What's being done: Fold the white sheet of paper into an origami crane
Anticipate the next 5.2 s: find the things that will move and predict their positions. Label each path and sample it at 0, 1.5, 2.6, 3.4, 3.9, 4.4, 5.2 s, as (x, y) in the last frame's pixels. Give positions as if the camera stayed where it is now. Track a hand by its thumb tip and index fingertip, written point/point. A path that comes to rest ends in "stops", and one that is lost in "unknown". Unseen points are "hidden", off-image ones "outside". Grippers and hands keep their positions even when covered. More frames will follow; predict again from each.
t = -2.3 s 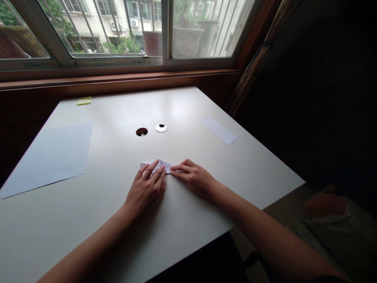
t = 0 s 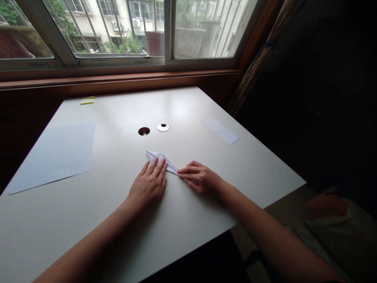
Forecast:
folded white paper crane: (164, 162) (166, 173) stops
left hand: (166, 179)/(169, 164) (161, 175)/(170, 174) (165, 177)/(171, 174) (159, 175)/(164, 177) (162, 176)/(166, 178) (164, 176)/(167, 175) (163, 173)/(162, 175)
right hand: (186, 181)/(176, 178) (185, 175)/(182, 176) (180, 176)/(181, 177) (185, 178)/(184, 180) (181, 183)/(177, 178) (185, 178)/(182, 178) (186, 177)/(184, 179)

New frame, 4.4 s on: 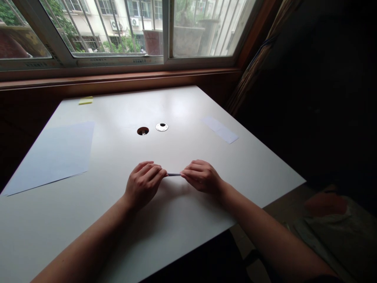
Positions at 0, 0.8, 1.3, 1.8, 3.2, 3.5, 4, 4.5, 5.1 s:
folded white paper crane: (166, 175) (165, 175) (167, 153) (147, 152) (154, 145) (153, 149) (160, 155) stops
left hand: (163, 175)/(166, 175) (162, 173)/(161, 175) (160, 174)/(156, 179) (152, 162)/(150, 168) (148, 162)/(147, 148) (151, 163)/(154, 155) (156, 168)/(160, 160) (156, 168)/(160, 166) (154, 167)/(159, 164)
right hand: (184, 177)/(182, 177) (186, 177)/(184, 178) (192, 160)/(191, 167) (167, 168)/(166, 172) (157, 163)/(157, 166) (157, 167)/(159, 170) (163, 157)/(166, 159) stops

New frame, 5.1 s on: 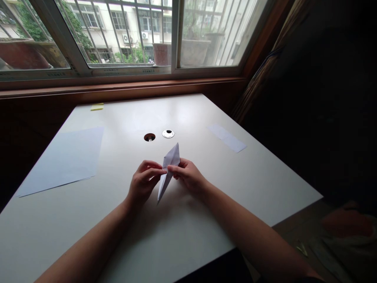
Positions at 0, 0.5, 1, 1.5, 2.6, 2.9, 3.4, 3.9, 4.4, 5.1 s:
left hand: (161, 175)/(166, 173) (162, 173)/(163, 172) (164, 174)/(166, 172) (163, 172)/(161, 174) (158, 167)/(157, 170) (158, 168)/(155, 169) (159, 169)/(156, 170) (159, 170)/(157, 169) (160, 170)/(159, 165) (160, 170)/(157, 167)
right hand: (170, 168)/(170, 168) (167, 171)/(169, 170) (168, 169)/(170, 169) (166, 171)/(167, 172) (164, 174)/(164, 174) (165, 177)/(165, 176) (162, 180)/(163, 178) (164, 176)/(164, 175) stops

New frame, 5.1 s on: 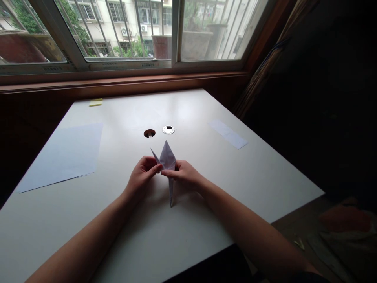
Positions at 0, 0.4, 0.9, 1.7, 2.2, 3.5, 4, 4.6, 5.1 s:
folded white paper crane: (168, 163) (168, 162) (167, 161) (167, 159) (166, 159) (155, 159) (153, 158) stops
left hand: (161, 166)/(158, 163) (161, 166)/(156, 165) (158, 164)/(154, 165) (161, 167)/(159, 165) (162, 169)/(161, 166) (160, 165)/(155, 170) (159, 164)/(153, 171) (161, 166)/(156, 172) (159, 166)/(156, 170)

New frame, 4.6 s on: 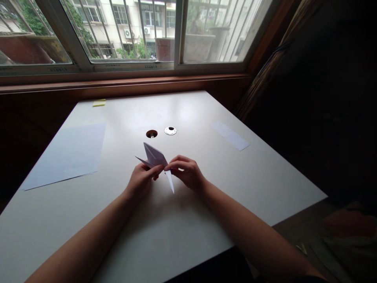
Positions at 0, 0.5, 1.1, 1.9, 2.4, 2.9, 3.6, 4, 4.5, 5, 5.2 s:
folded white paper crane: (156, 159) (153, 158) (154, 158) (151, 161) (150, 164) (157, 166) (153, 159) (154, 158) (156, 158) (158, 160) (158, 160)
left hand: (163, 166)/(158, 172) (161, 166)/(159, 170) (162, 166)/(160, 171) (162, 167)/(160, 166) (161, 167)/(158, 168) (166, 170)/(165, 169) (163, 168)/(162, 164) (162, 165)/(162, 165) (163, 166)/(162, 168) (164, 170)/(164, 168) (165, 169)/(165, 165)
right hand: (169, 171)/(165, 171) (168, 169)/(165, 168) (168, 167)/(166, 168) (170, 166)/(168, 165) (171, 166)/(166, 167) (170, 163)/(172, 152) (167, 167)/(167, 161) (169, 163)/(167, 165) (169, 166)/(170, 153) (170, 168)/(167, 154) (171, 164)/(169, 154)

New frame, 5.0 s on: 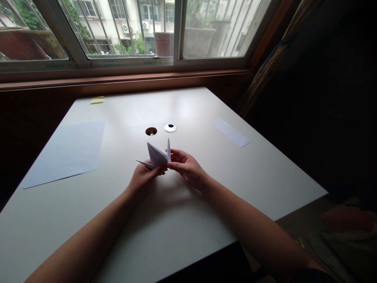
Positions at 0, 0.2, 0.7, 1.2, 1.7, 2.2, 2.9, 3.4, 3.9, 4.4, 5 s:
folded white paper crane: (158, 157) (158, 158) (157, 157) (157, 157) (157, 157) (157, 156) (164, 178) (164, 178) (165, 169) (168, 163) (169, 167)
left hand: (164, 167)/(164, 165) (165, 166)/(165, 162) (163, 164)/(165, 157) (164, 164)/(163, 160) (164, 164)/(164, 159) (163, 164)/(162, 161) (165, 171)/(166, 170) (165, 172)/(166, 172) (156, 160)/(161, 160) (145, 153)/(162, 152) (166, 167)/(167, 160)
right hand: (170, 165)/(167, 151) (171, 162)/(168, 152) (170, 165)/(169, 153) (168, 166)/(168, 153) (167, 166)/(171, 154) (168, 164)/(168, 160) (173, 167)/(173, 169) (170, 168)/(170, 161) (172, 162)/(173, 157) (177, 156)/(177, 151) (174, 160)/(175, 155)

